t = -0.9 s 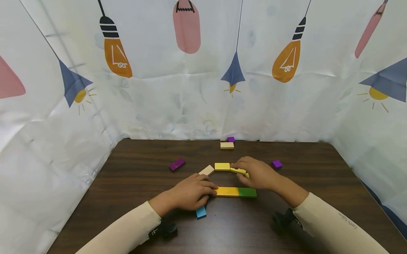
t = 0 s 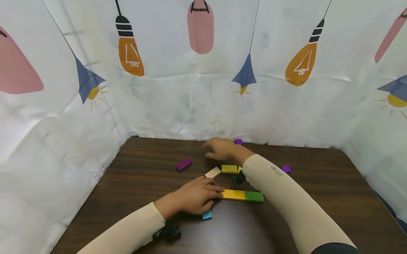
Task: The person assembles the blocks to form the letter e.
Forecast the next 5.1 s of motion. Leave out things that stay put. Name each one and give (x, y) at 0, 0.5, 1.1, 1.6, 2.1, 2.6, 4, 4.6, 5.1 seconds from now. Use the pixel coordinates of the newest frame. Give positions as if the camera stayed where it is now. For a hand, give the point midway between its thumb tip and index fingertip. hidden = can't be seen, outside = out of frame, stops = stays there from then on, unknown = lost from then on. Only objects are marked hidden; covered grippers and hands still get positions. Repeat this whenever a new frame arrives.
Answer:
long purple block: (184, 164) (184, 164) (184, 165) (195, 158) (212, 154) (230, 170) (228, 218) (221, 227) (219, 228)
right hand: (197, 152) (184, 157) (181, 164) (193, 159) (211, 157) (231, 173) (229, 223) (221, 237) (218, 239)

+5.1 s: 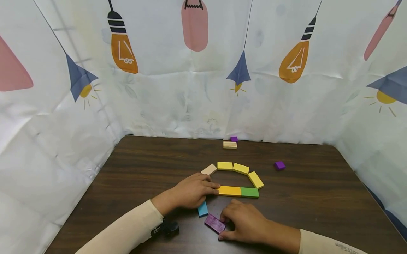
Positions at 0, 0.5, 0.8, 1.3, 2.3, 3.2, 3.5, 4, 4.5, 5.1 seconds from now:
striped natural wood block: (230, 145) (230, 145) (230, 145) (230, 145) (230, 145) (231, 149) (236, 151) (241, 169) (244, 189) (240, 215)
right hand: (214, 234) (213, 235) (216, 218) (231, 169) (227, 148) (231, 152) (234, 155) (239, 173) (241, 195) (237, 219)

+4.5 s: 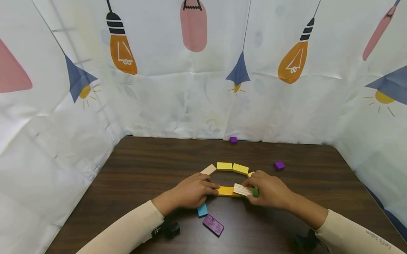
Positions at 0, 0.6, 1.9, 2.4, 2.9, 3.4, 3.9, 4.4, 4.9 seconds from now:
striped natural wood block: (243, 190) (239, 216) (235, 231) stops
small purple square block: (279, 166) (279, 166) (279, 166) (279, 166) (279, 166) (279, 166) (281, 171) (273, 184) (265, 201)
right hand: (240, 195) (236, 220) (231, 236) (231, 234) (253, 184) (274, 169) (275, 174) (269, 187) (260, 204)

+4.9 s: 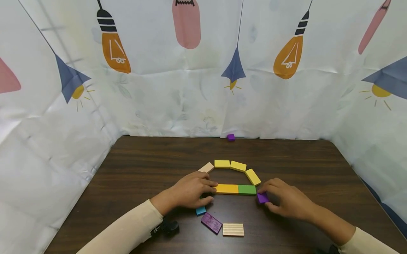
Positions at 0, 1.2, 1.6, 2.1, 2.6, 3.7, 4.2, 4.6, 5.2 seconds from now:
small purple square block: (263, 198) (251, 227) stops
small purple square block: (231, 137) (231, 137) (231, 137) (231, 137) (231, 137) (231, 137) (230, 138) (232, 139) (238, 142)
right hand: (257, 201) (244, 232) (243, 232) (245, 214) (244, 172) (234, 136) (228, 139) (229, 143) (234, 144)

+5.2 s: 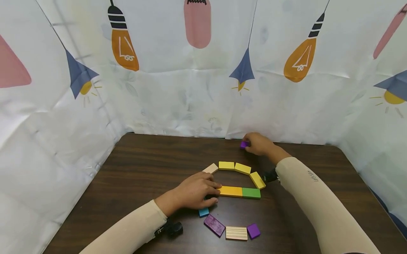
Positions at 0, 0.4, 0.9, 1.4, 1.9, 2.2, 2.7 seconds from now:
small purple square block: (244, 145) (250, 151) (256, 171) (262, 194) (262, 210) (262, 218) hidden
right hand: (239, 145) (245, 152) (252, 174) (257, 197) (258, 213) (257, 222) unknown

